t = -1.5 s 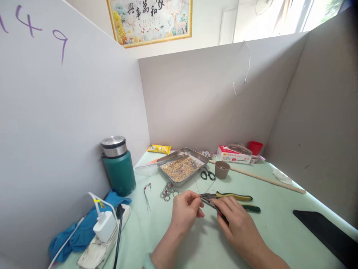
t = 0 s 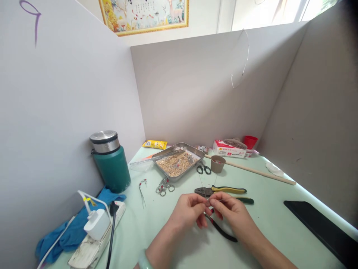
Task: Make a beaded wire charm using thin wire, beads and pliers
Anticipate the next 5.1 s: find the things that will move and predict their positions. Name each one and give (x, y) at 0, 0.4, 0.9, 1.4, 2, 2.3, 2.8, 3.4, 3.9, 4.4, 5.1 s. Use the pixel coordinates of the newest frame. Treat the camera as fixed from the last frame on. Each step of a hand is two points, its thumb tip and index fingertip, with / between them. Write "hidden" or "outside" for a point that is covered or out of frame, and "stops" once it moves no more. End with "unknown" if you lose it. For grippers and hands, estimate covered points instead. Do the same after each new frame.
thin wire charm: (208, 200) (208, 202) (206, 199) (208, 200) (204, 196) (208, 198) (205, 195) (202, 197) (206, 199) (200, 191) (201, 191)
left hand: (210, 205)/(210, 207) (211, 203)/(208, 209) (207, 197)/(206, 204) (209, 198)/(210, 209) (202, 194)/(202, 201) (208, 204)/(211, 212) (202, 196)/(201, 203) (202, 194)/(201, 201) (209, 198)/(206, 204) (198, 190)/(196, 197) (204, 193)/(200, 200)
right hand: (211, 199)/(210, 203) (211, 201)/(211, 208) (212, 201)/(207, 200) (212, 197)/(212, 205) (212, 197)/(211, 208) (212, 202)/(207, 199) (212, 198)/(211, 204) (207, 196)/(204, 201) (209, 197)/(207, 202) (215, 194)/(214, 196) (204, 187)/(203, 195)

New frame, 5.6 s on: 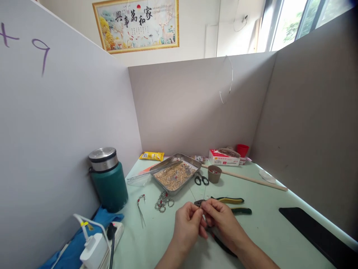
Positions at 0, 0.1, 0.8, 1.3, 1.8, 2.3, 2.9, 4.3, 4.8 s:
thin wire charm: (201, 207) (200, 208) (195, 207) (196, 208) (195, 207) (197, 208) (197, 209) (208, 218) (207, 217)
small brown cup: (214, 174) (214, 174) (213, 175) (214, 183) (217, 182) stops
left hand: (205, 207)/(201, 216) (205, 206)/(200, 215) (195, 205)/(194, 213) (196, 208)/(196, 214) (194, 207)/(194, 213) (197, 207)/(195, 213) (198, 207)/(196, 214) (207, 221)/(206, 224) (207, 221)/(205, 225)
right hand: (203, 202)/(205, 214) (203, 203)/(204, 212) (218, 176)/(218, 173) (221, 180)/(220, 178) (217, 182)/(214, 182) (221, 180)/(217, 180) (217, 176)/(216, 179) (219, 182)/(215, 181) (217, 183)/(214, 182)

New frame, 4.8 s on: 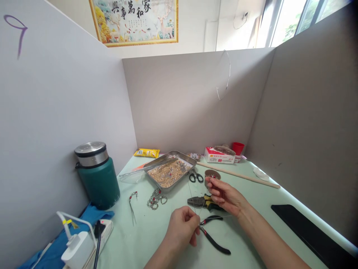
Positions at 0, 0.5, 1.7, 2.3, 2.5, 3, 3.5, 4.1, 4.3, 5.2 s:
thin wire charm: (199, 214) (199, 214) (199, 214) (199, 211) (197, 207) (195, 203) (190, 201) (187, 199) (190, 202) (187, 200)
small red bead: (208, 179) (208, 179) (208, 179) (204, 183) (202, 187) (209, 188) (191, 200) hidden hidden hidden
left hand: (199, 218)/(197, 222) (198, 218)/(196, 221) (198, 218)/(197, 222) (199, 214)/(197, 220) (197, 208)/(195, 215) (194, 202)/(193, 210) (190, 199)/(190, 205) (187, 197)/(194, 205) (191, 200)/(193, 207) (188, 199)/(190, 205)
right hand: (211, 179)/(208, 179) (211, 179)/(207, 179) (210, 179)/(207, 179) (207, 184)/(203, 184) (205, 187)/(202, 188) (210, 189)/(208, 191) (195, 205)/(191, 198) (191, 194)/(190, 201) (190, 195)/(191, 203) (190, 197)/(190, 196)

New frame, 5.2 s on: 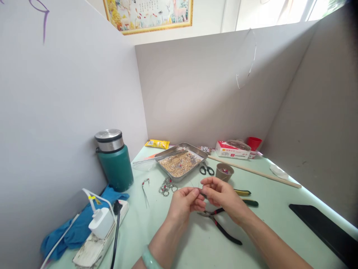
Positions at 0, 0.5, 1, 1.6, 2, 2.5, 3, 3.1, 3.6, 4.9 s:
left hand: (201, 188)/(203, 195) (204, 190)/(204, 197) (203, 190)/(204, 196) (201, 197)/(203, 207) (198, 202)/(201, 206) (198, 200)/(200, 207) (199, 190)/(200, 196) (196, 186)/(196, 191) (196, 184)/(203, 190) (203, 190)/(208, 195)
right hand: (204, 187)/(202, 186) (208, 188)/(209, 194) (208, 188)/(208, 194) (208, 189)/(209, 197) (206, 188)/(206, 197) (202, 188)/(207, 196) (205, 183)/(208, 192) (205, 184)/(205, 193) (205, 182)/(202, 180) (206, 183)/(208, 191)

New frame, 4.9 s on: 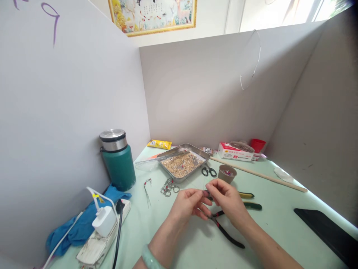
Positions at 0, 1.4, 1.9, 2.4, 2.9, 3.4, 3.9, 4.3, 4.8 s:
thin wire charm: (205, 192) (202, 190) (201, 192) (199, 190) (199, 191) (199, 191) (200, 191) (197, 191) (200, 195)
left hand: (205, 191)/(210, 196) (200, 188)/(203, 190) (202, 198)/(207, 210) (198, 189)/(200, 193) (196, 187)/(199, 192) (193, 182)/(200, 191) (199, 189)/(199, 193) (197, 189)/(196, 192) (200, 194)/(199, 197)
right hand: (208, 184)/(210, 192) (207, 186)/(207, 192) (203, 192)/(205, 200) (206, 186)/(205, 187) (206, 191)/(206, 198) (208, 190)/(208, 197) (207, 190)/(208, 199) (229, 172)/(225, 174) (225, 172)/(225, 173)

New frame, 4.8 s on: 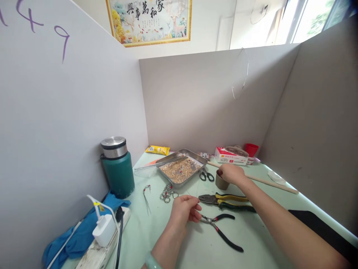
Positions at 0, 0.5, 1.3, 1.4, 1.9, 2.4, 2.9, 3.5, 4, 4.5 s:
thin wire charm: (199, 200) (198, 201) (196, 198) (199, 198) (209, 206) (211, 207) (211, 207) (211, 208) (208, 200) (201, 194)
small red bead: hidden hidden hidden hidden (219, 178) (220, 179) (220, 179) (219, 180) (212, 184) (202, 194)
left hand: (199, 199)/(199, 202) (199, 200)/(198, 203) (196, 197)/(195, 200) (198, 198)/(198, 201) (209, 206)/(209, 211) (211, 208)/(211, 213) (211, 208)/(211, 213) (211, 207)/(211, 214) (209, 200)/(210, 202) (200, 192)/(201, 191)
right hand: (222, 176)/(222, 178) (223, 177)/(221, 177) (223, 203)/(222, 211) (222, 196)/(221, 201) (222, 177)/(218, 178) (223, 178)/(218, 178) (223, 179)/(219, 179) (222, 179)/(218, 179) (219, 183)/(212, 185) (209, 198)/(204, 195)

